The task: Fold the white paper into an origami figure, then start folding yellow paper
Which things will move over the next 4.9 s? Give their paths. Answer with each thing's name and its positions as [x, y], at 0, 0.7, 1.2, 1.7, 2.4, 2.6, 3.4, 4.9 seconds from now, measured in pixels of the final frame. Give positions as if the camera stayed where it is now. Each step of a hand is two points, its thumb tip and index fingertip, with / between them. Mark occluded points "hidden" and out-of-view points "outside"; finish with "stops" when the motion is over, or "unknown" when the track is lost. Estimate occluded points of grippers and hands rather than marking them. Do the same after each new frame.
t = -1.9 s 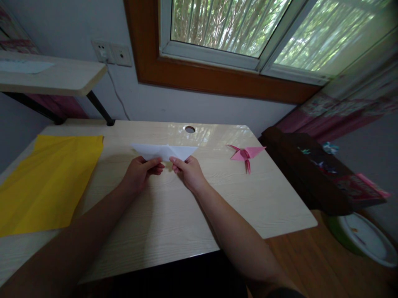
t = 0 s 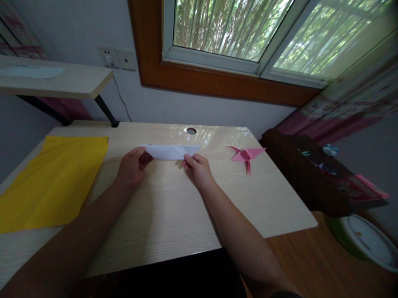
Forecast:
white origami paper boat: [171, 152] [163, 154] [153, 167] [167, 166] [165, 162] [165, 162] [167, 162] [160, 165]
left hand: [145, 148]/[147, 148] [146, 146]/[147, 143] [151, 153]/[149, 148] [161, 159]/[160, 148] [157, 163]/[158, 150] [157, 162]/[157, 148] [161, 164]/[162, 150] [161, 163]/[161, 158]
right hand: [185, 155]/[184, 163] [174, 165]/[174, 165] [174, 163]/[169, 161] [174, 163]/[173, 165] [173, 164]/[174, 162] [173, 163]/[177, 158] [174, 165]/[177, 167] [170, 167]/[170, 169]

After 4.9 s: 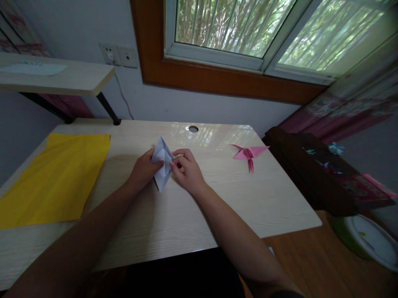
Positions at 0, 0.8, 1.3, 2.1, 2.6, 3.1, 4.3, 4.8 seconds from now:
white origami paper boat: [162, 163] [164, 160] [166, 166] [165, 153] [176, 151] [172, 149] [169, 159] [168, 155]
left hand: [163, 161]/[163, 156] [164, 158]/[163, 153] [158, 153]/[158, 153] [143, 148]/[143, 152] [157, 153]/[155, 154] [151, 150]/[150, 152] [149, 154]/[149, 157] [147, 149]/[146, 153]
right hand: [172, 165]/[172, 167] [172, 164]/[166, 158] [174, 164]/[166, 161] [192, 149]/[188, 148] [199, 146]/[198, 146] [197, 148]/[196, 146] [190, 158]/[180, 156] [195, 148]/[189, 147]

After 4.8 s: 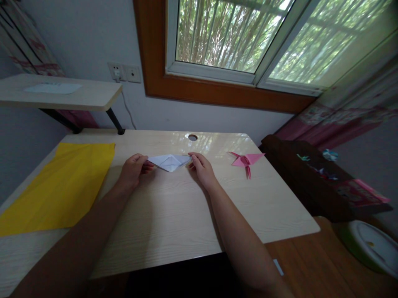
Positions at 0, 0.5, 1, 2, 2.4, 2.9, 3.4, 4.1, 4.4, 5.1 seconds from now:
white origami paper boat: [169, 162] [169, 166] [167, 164] [169, 169] [169, 171] [166, 173] [168, 178] [165, 178] [169, 170] [179, 160]
left hand: [149, 157]/[148, 161] [145, 155]/[148, 157] [154, 164]/[154, 152] [160, 165]/[161, 159] [161, 165]/[162, 159] [161, 170]/[164, 164] [166, 175]/[168, 168] [166, 177]/[165, 175] [162, 162]/[161, 156] [164, 169]/[167, 161]
right hand: [194, 156]/[189, 155] [195, 155]/[189, 154] [186, 163]/[178, 164] [180, 174]/[175, 174] [180, 176]/[174, 174] [181, 173]/[175, 171] [181, 174]/[177, 176] [180, 176]/[176, 177] [182, 168]/[179, 170] [192, 161]/[188, 165]

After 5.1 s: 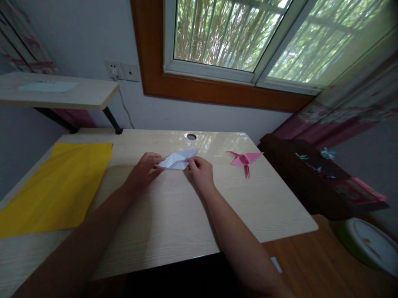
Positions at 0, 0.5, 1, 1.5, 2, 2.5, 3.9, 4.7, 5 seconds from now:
white origami paper boat: [177, 160] [178, 159] [173, 158] [175, 160] [176, 160] [182, 157] [233, 148] [237, 146] [237, 146]
left hand: [162, 169]/[165, 161] [161, 168]/[162, 168] [163, 171]/[163, 170] [162, 174]/[167, 163] [163, 173]/[168, 162] [164, 176]/[170, 160] [164, 175]/[170, 167] stops
right hand: [190, 160]/[187, 164] [189, 160]/[186, 162] [190, 159]/[187, 158] [187, 161]/[183, 158] [187, 160]/[183, 160] [194, 157]/[189, 159] [236, 153]/[239, 149] [215, 157]/[214, 146] [217, 157]/[218, 148]

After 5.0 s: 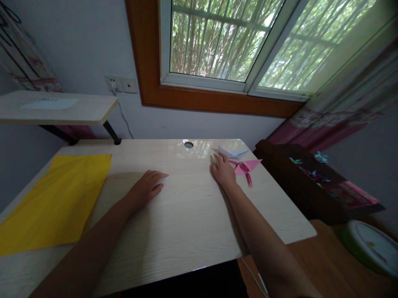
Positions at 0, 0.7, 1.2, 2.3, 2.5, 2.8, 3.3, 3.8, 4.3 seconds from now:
yellow paper sheet: [62, 197] [62, 197] [62, 197] [170, 187] [174, 186] stops
left hand: [162, 184]/[169, 177] [146, 173]/[147, 161] [98, 178]/[89, 172] [181, 203]/[189, 189] [184, 203]/[193, 189] [174, 190]/[181, 180] [140, 180]/[140, 168] [142, 190]/[144, 174] [142, 187]/[145, 178]
right hand: [214, 165]/[215, 155] [209, 168]/[206, 163] [208, 168]/[205, 164] [207, 171]/[203, 166] [207, 171]/[202, 166] [205, 172]/[201, 166] [204, 174]/[200, 167] [202, 184]/[198, 172] [203, 182]/[199, 175]

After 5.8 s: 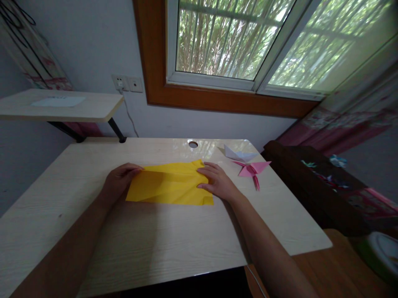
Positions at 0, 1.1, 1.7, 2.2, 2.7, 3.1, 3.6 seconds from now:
yellow paper sheet: [171, 184] [148, 164] [165, 185] [167, 184] [174, 177] [182, 169] [182, 165]
left hand: [140, 170]/[141, 171] [141, 171]/[152, 163] [159, 187]/[160, 166] [159, 187]/[161, 167] unknown
right hand: [199, 186]/[196, 171] [167, 177]/[172, 176] [169, 180]/[169, 170] [170, 178]/[172, 168] [177, 173]/[179, 165] [185, 167]/[189, 159] [189, 166]/[195, 156]

